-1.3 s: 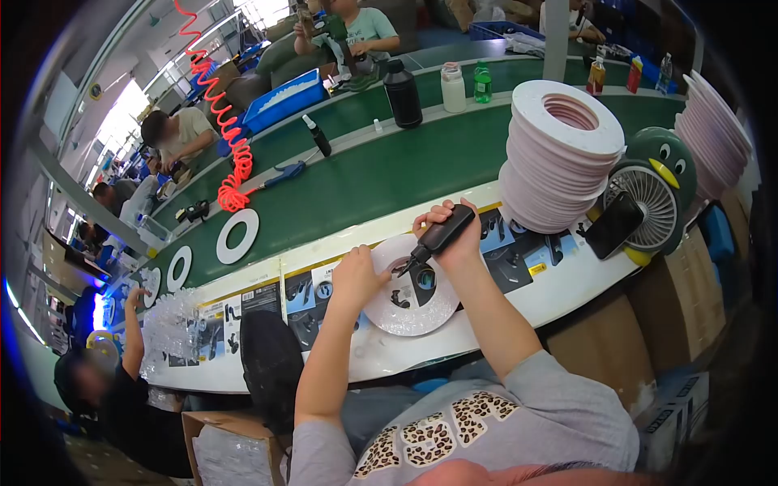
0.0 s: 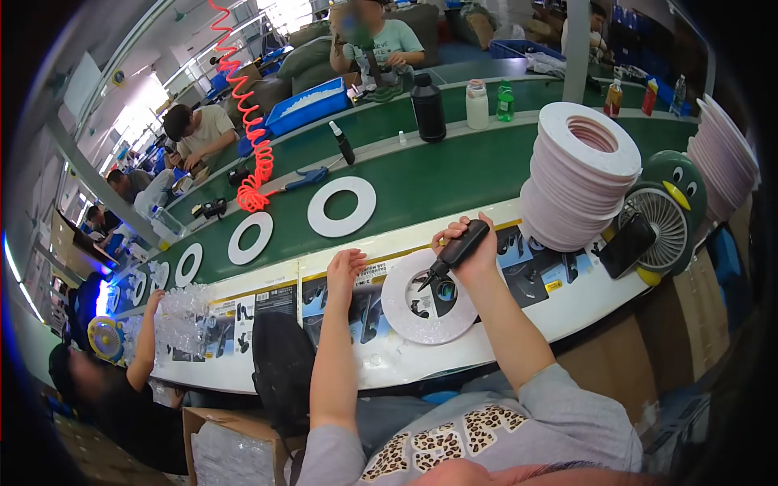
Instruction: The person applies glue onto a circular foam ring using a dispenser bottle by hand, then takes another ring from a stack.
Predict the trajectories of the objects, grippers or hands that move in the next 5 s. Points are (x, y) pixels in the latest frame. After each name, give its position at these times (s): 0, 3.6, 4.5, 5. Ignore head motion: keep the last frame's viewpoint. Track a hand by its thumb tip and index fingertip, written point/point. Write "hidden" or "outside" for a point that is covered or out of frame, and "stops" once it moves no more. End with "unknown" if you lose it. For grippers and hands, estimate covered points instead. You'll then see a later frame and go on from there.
black glue dispenser bottle: (461, 247) (483, 228) (490, 234) (498, 235)
left hand: (345, 249)/(357, 251) (362, 253)/(370, 256) stops
right hand: (480, 211)/(470, 223) (480, 215)/(479, 202) (476, 229)/(477, 220) (480, 235)/(480, 229)

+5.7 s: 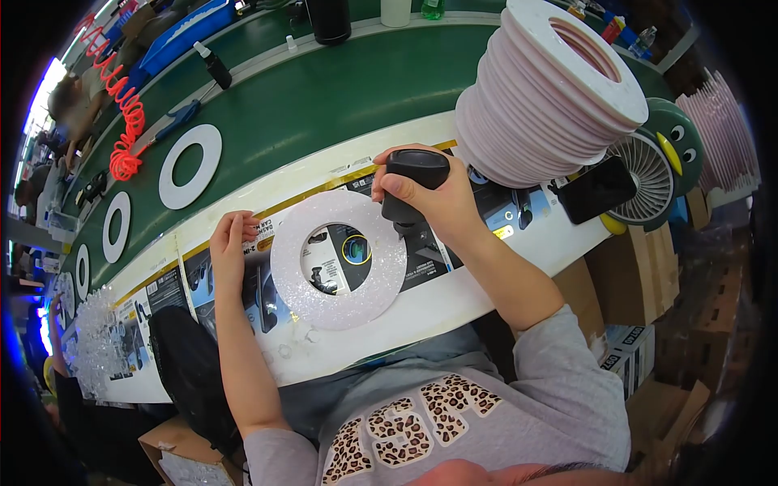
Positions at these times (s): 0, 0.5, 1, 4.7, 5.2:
black glue dispenser bottle: (412, 183) (410, 184) (414, 183) (427, 214) (423, 216)
right hand: (382, 179)/(379, 165) (381, 180)/(375, 166) (384, 177)/(380, 162) (445, 147)/(423, 192) (440, 152)/(420, 195)

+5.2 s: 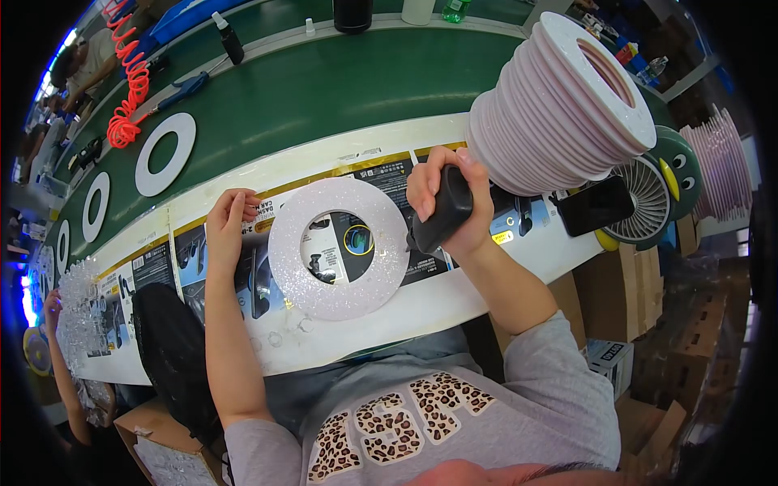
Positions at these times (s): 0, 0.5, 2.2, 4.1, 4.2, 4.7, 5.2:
black glue dispenser bottle: (442, 210) (441, 210) (390, 297) (367, 307) (366, 304) (347, 286) (348, 284)
right hand: (466, 150)/(441, 190) (465, 151)/(438, 190) (430, 240)/(402, 278) (404, 244)/(375, 288) (403, 239)/(374, 284) (378, 228)/(355, 264) (374, 226)/(352, 261)

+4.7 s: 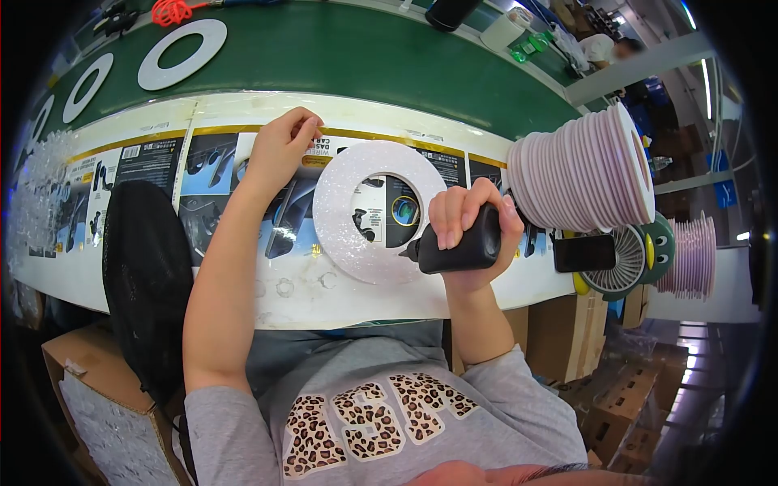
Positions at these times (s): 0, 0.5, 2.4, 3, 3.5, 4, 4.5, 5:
black glue dispenser bottle: (457, 243) (455, 242) (470, 237) (424, 228) (409, 228) (410, 227) (411, 230) (388, 246)
right hand: (513, 202)/(474, 225) (507, 200)/(469, 222) (523, 193)/(486, 215) (481, 173)/(441, 201) (460, 172)/(424, 205) (461, 173)/(426, 205) (466, 177)/(426, 205) (443, 184)/(404, 221)

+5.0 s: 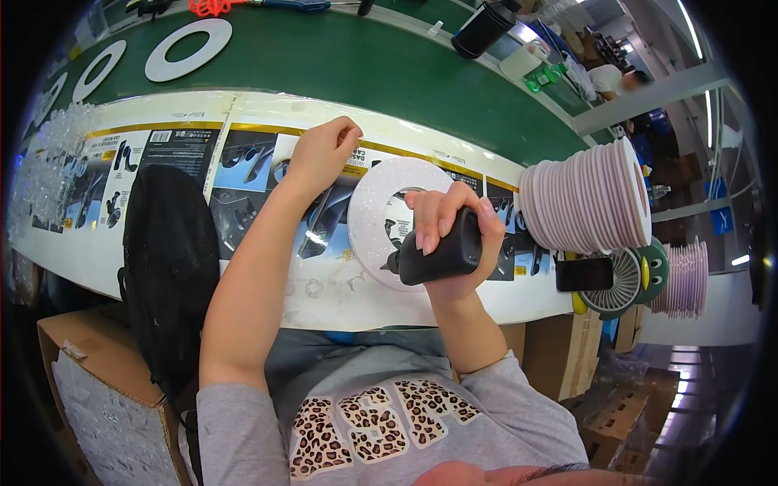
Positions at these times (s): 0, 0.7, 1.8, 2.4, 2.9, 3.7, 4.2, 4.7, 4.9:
black glue dispenser bottle: (438, 250) (428, 250) (407, 209) (398, 206) (419, 201) (424, 195) (427, 192) (502, 174) (503, 172)
left hand: (354, 132)/(354, 136) (356, 132)/(354, 137) (357, 133)/(355, 136) (357, 133)/(355, 137) (355, 132)/(354, 137) (354, 132)/(353, 136) (354, 132)/(354, 136) (375, 145)/(365, 139) (396, 182)/(378, 153)
right hand: (488, 201)/(453, 230) (472, 204)/(437, 232) (457, 152)/(417, 182) (439, 148)/(402, 180) (470, 147)/(432, 174) unknown

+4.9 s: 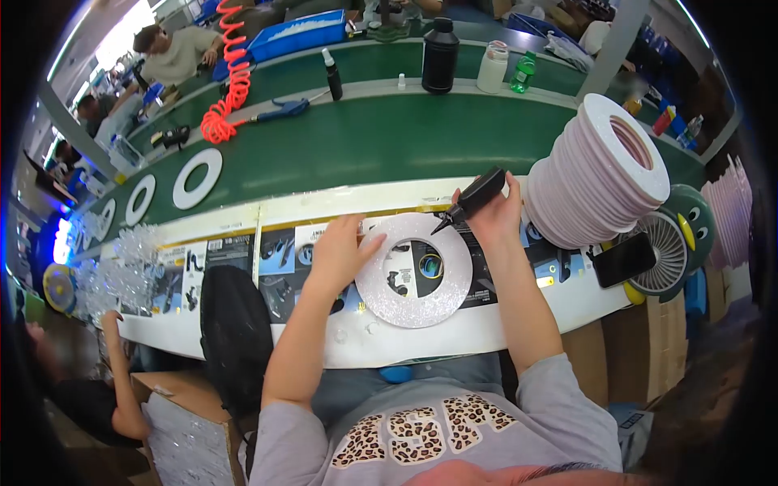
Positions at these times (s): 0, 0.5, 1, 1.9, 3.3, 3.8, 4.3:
black glue dispenser bottle: (477, 196) (478, 200) (480, 199) (467, 188) (456, 201) (455, 201) (482, 191)
white foam ring: (413, 270) (406, 264) (322, 165) (311, 152) stops
left hand: (381, 240)/(363, 221) (374, 236)/(366, 228) (282, 199)/(295, 192) (328, 208)/(338, 206) unknown
right hand: (506, 172)/(490, 174) (506, 178)/(493, 179) (509, 179)/(493, 178) (482, 171)/(472, 161) (443, 195)/(448, 181) (444, 193)/(449, 181) (469, 177)/(476, 163)

